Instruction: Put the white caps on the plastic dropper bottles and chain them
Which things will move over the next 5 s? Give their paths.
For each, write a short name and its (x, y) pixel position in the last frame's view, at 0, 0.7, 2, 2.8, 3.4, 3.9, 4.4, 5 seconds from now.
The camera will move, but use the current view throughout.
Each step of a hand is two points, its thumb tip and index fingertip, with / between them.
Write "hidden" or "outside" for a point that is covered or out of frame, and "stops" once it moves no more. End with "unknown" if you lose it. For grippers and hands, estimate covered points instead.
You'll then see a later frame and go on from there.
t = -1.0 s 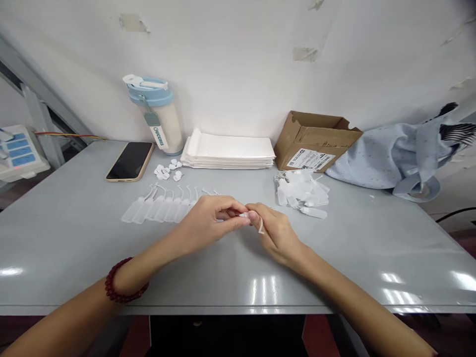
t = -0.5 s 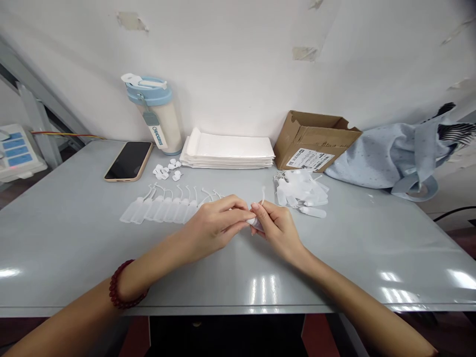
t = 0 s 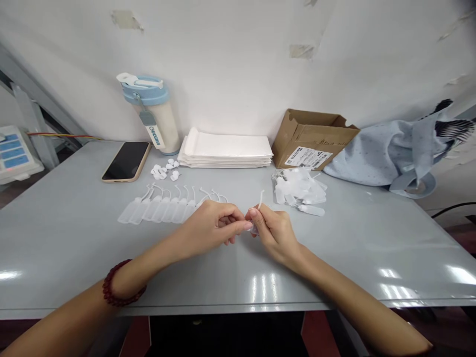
translucent plastic dropper bottle: (254, 227) (254, 225) (290, 184) hidden hidden hidden hidden hidden
translucent plastic dropper bottle: hidden hidden (225, 216) (225, 216) (225, 216) (226, 216) (252, 197) (248, 202)
small white cap: hidden hidden hidden (175, 174) (198, 175) (217, 184) (229, 189) (237, 198)
left hand: (251, 225)/(246, 233) (251, 227)/(245, 239) (224, 197)/(232, 195) (178, 176)/(170, 180) (202, 178)/(198, 177) (222, 187)/(217, 186) (234, 192)/(228, 191) (241, 199)/(240, 200)
right hand: (252, 211)/(255, 229) (251, 215)/(252, 227) (287, 174)/(280, 184) (302, 166)/(310, 166) (218, 244)/(226, 203) (219, 232)/(224, 204) (245, 212)/(251, 183) (246, 212)/(243, 195)

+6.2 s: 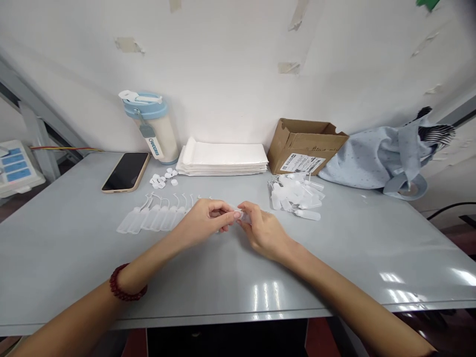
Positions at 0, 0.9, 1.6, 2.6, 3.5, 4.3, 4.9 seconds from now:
translucent plastic dropper bottle: (244, 217) (246, 225) (244, 215) (244, 226) (250, 234) (316, 180) hidden
small white cap: (239, 212) (240, 222) (235, 212) (237, 221) (241, 227) (310, 174) hidden
left hand: (242, 213)/(238, 222) (240, 224)/(241, 230) (238, 209)/(231, 222) (239, 218)/(226, 234) (244, 228)/(236, 243) (196, 178)/(196, 182) (177, 181)/(177, 182)
right hand: (242, 221)/(237, 209) (247, 232)/(240, 213) (249, 215)/(247, 214) (244, 230)/(252, 234) (246, 242)/(270, 242) (310, 179)/(317, 187) (274, 189)/(274, 188)

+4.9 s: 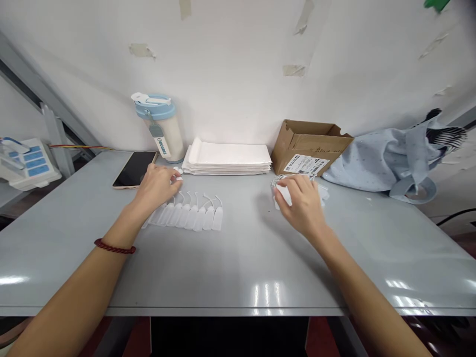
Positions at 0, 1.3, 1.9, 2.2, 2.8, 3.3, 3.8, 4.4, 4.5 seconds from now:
translucent plastic dropper bottle: (217, 219) (243, 208) (243, 211) (249, 214) (248, 220) (250, 220) stops
small white cap: (179, 178) (227, 195) (235, 204) (239, 210) (242, 217) stops
left hand: (183, 179)/(183, 180) (230, 195)/(227, 197) (237, 204)/(235, 207) (237, 213)/(245, 209) (241, 220)/(249, 216) (245, 220)/(242, 226) (247, 223)/(241, 224) (244, 227)/(245, 226) (245, 226)/(244, 220)
right hand: (277, 190)/(277, 188) (244, 220)/(237, 196) (246, 220)/(232, 201) (251, 223)/(243, 200) (246, 205)/(250, 228) (246, 209)/(253, 226) (246, 206)/(251, 221) (246, 203)/(255, 226) (247, 204)/(247, 227)

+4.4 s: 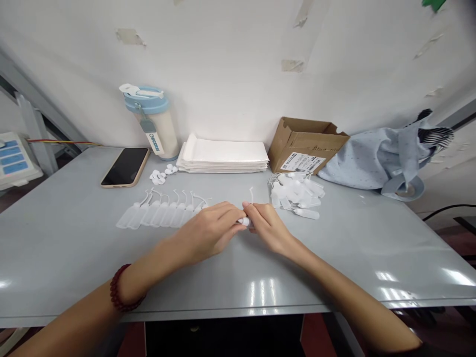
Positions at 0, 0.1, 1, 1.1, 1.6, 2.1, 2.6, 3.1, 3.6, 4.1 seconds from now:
translucent plastic dropper bottle: (251, 223) (249, 222) (248, 227) (249, 227) (247, 227) (247, 225) (297, 179) hidden hidden hidden
small white cap: hidden hidden hidden hidden hidden hidden hidden hidden (164, 177) (183, 174)
left hand: (241, 227)/(243, 225) (243, 225)/(242, 220) (244, 232)/(238, 234) (245, 231)/(240, 234) (245, 230)/(237, 229) (244, 228)/(234, 230) (160, 175)/(156, 178) (168, 179)/(159, 185) (168, 179)/(160, 182) (184, 178)/(178, 177)
right hand: (243, 202)/(253, 225) (244, 203)/(245, 226) (242, 208)/(260, 228) (242, 208)/(259, 229) (244, 209)/(250, 227) (243, 208)/(261, 223) (289, 170)/(296, 182) (297, 185)/(297, 177) (231, 213)/(232, 201) (200, 240)/(202, 205)

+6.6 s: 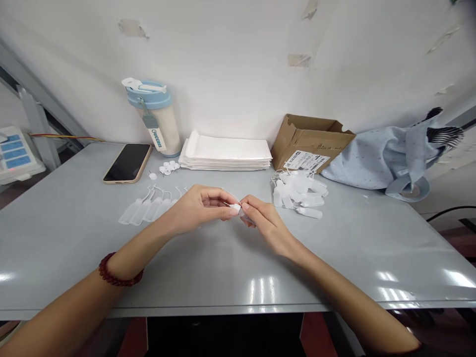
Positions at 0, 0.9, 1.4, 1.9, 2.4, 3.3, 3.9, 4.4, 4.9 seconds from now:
translucent plastic dropper bottle: (244, 213) (245, 216) (245, 215) (249, 222) (247, 222) (246, 221) (245, 225) (246, 225) (303, 164)
small white cap: (235, 207) (237, 212) (241, 210) (244, 218) (241, 218) (238, 215) (238, 221) (240, 221) (300, 156)
left hand: (238, 212)/(238, 209) (241, 216)/(242, 214) (239, 210)/(241, 211) (242, 217)/(235, 226) (240, 216)/(238, 222) (239, 219)/(236, 225) (238, 217)/(228, 229) (240, 221)/(235, 230) (218, 182)/(218, 178)
right hand: (244, 203)/(246, 220) (244, 214)/(243, 220) (243, 210)/(245, 216) (240, 227)/(242, 220) (241, 230)/(238, 223) (242, 233)/(257, 233) (239, 239)/(256, 236) (244, 245)/(262, 234) (291, 168)/(299, 176)

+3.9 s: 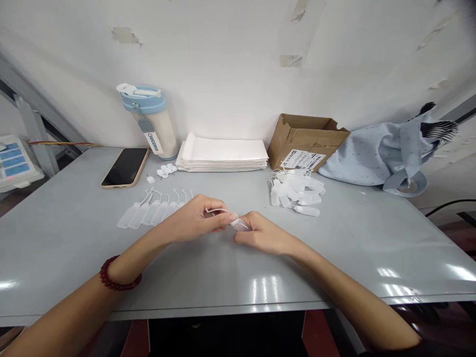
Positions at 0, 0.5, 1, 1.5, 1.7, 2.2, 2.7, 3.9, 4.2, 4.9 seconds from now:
translucent plastic dropper bottle: (242, 225) (244, 225) (300, 163) hidden hidden hidden hidden hidden hidden hidden
translucent plastic dropper bottle: hidden hidden (196, 218) (196, 218) (196, 218) (196, 218) (196, 218) (236, 208) (240, 204) (241, 203)
small white cap: (235, 221) (237, 221) (295, 155) hidden hidden hidden hidden hidden hidden hidden
left hand: (235, 217)/(225, 230) (237, 221)/(232, 231) (215, 183)/(215, 179) (176, 164)/(180, 162) (171, 173)/(174, 171) (161, 173)/(161, 166) unknown
right hand: (237, 239)/(253, 236) (241, 245)/(259, 233) (287, 167)/(296, 175) (293, 165)/(299, 163) (257, 189)/(256, 187) (214, 222)/(216, 211) (184, 240)/(195, 203) (230, 212)/(229, 201) (235, 204)/(233, 200) (234, 204)/(239, 199)

